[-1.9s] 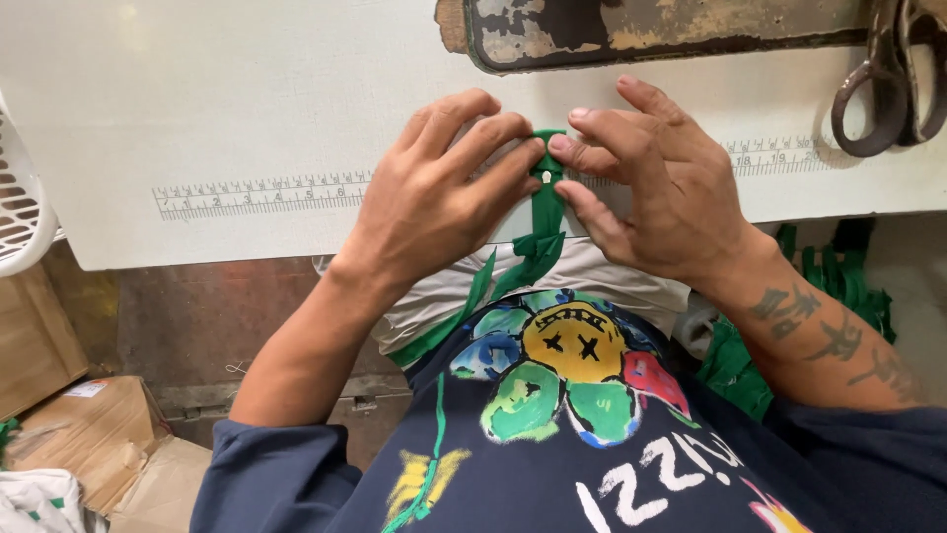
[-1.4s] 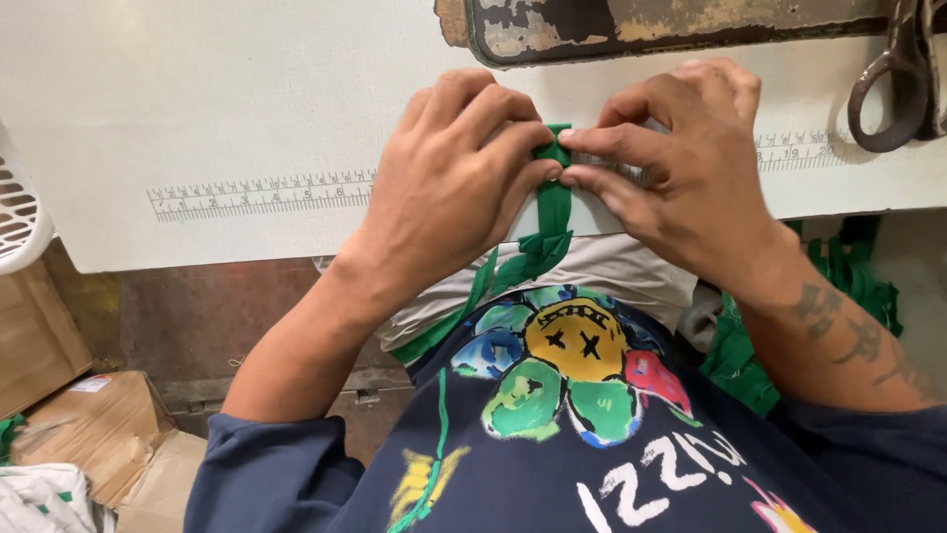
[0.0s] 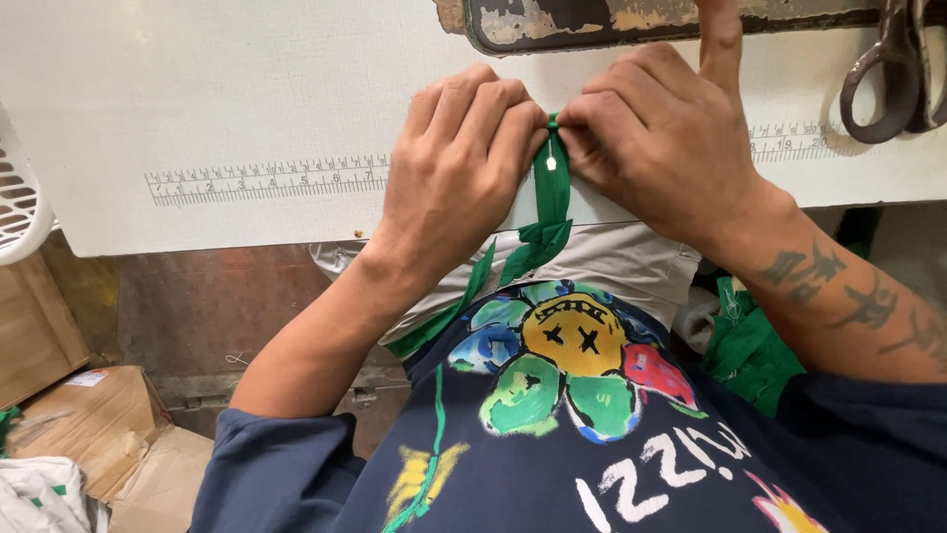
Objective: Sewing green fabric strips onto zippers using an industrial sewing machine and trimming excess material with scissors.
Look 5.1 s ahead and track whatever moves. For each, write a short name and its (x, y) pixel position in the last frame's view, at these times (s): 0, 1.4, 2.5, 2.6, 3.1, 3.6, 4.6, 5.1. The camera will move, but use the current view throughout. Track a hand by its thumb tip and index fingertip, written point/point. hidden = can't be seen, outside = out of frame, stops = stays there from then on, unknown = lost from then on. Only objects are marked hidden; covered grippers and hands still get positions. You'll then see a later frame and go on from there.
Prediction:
green zipper with fabric strips: (547, 234) (521, 168) outside outside outside outside outside outside
left hand: (552, 117)/(526, 120) (551, 29)/outside (526, 32)/(543, 2) (531, 20)/outside (542, 50)/outside (536, 19)/outside outside (529, 36)/outside
right hand: (559, 97)/(585, 118) (599, 49)/(577, 16) (556, 91)/(565, 16) (551, 92)/(567, 19) (564, 98)/(567, 16) (579, 99)/(563, 19) (576, 0)/outside outside

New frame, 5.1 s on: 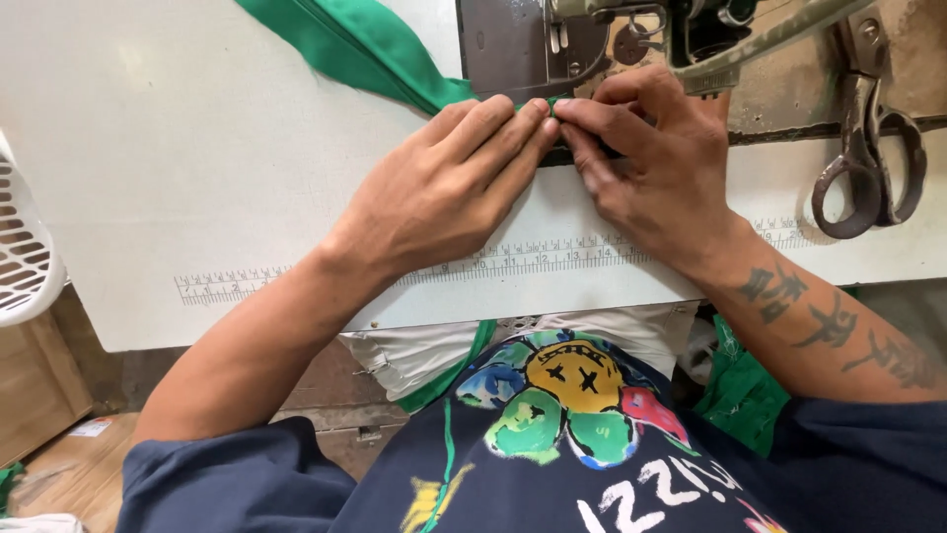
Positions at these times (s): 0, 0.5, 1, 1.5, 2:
green zipper with fabric strips: (394, 67) (395, 71) (378, 70) (376, 76) (380, 78)
left hand: (523, 163)/(551, 120) (516, 173)/(547, 125) (523, 169)/(549, 126) (518, 172)/(548, 127) (525, 170)/(540, 137)
right hand: (571, 120)/(562, 106) (569, 121)/(556, 105) (563, 140)/(579, 111) (562, 138)/(564, 127) (573, 170)/(559, 133)

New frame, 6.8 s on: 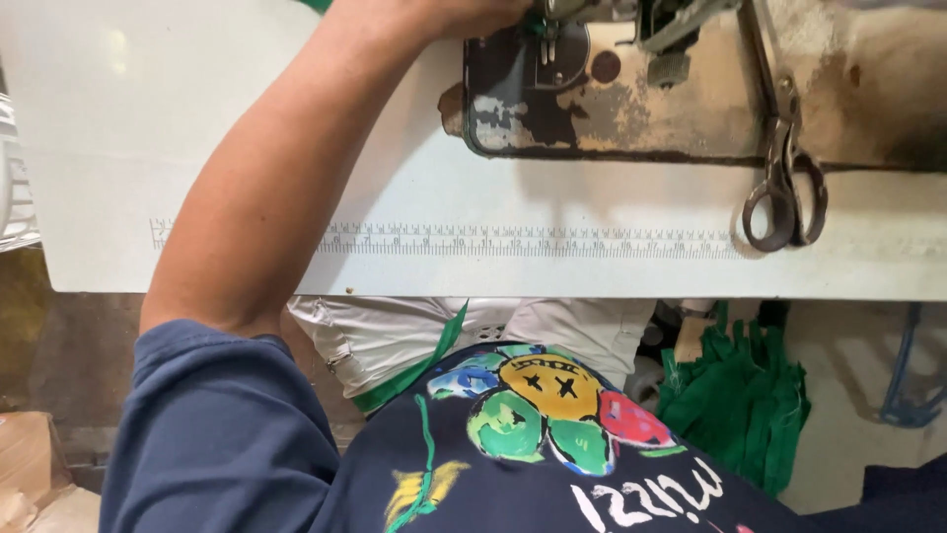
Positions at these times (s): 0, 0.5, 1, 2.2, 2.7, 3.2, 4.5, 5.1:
green zipper with fabric strips: hidden outside (246, 96) (307, 205) (312, 209) (328, 206) (312, 163) (364, 277)
large metal scissors: (781, 136) (781, 136) (781, 136) (591, 336) (584, 342) (614, 398) (786, 259) (783, 198)

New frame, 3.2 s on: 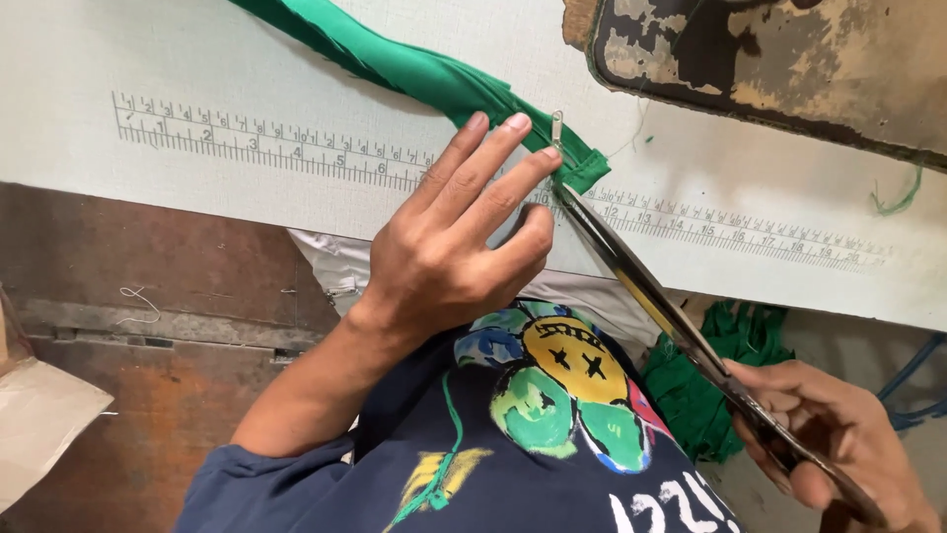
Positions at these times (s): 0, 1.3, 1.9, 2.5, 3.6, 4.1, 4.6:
green zipper with fabric strips: (426, 77) outside (463, 190) (556, 237) (623, 256) (612, 242) (611, 242)
large metal scissors: (725, 382) (888, 243) outside stops
left hand: (550, 213)/(540, 220) (440, 48)/outside (512, 231)/(531, 173) (592, 306)/(571, 238) (659, 323)/(622, 250) (658, 91)/(654, 80) (656, 60)/(670, 42)
right hand: (794, 469)/(727, 366) (878, 235)/(882, 211) (705, 159)/(724, 154) (594, 151)/(642, 139) (717, 116)/(731, 73) (672, 118)/(682, 113) (655, 130)/(671, 123)

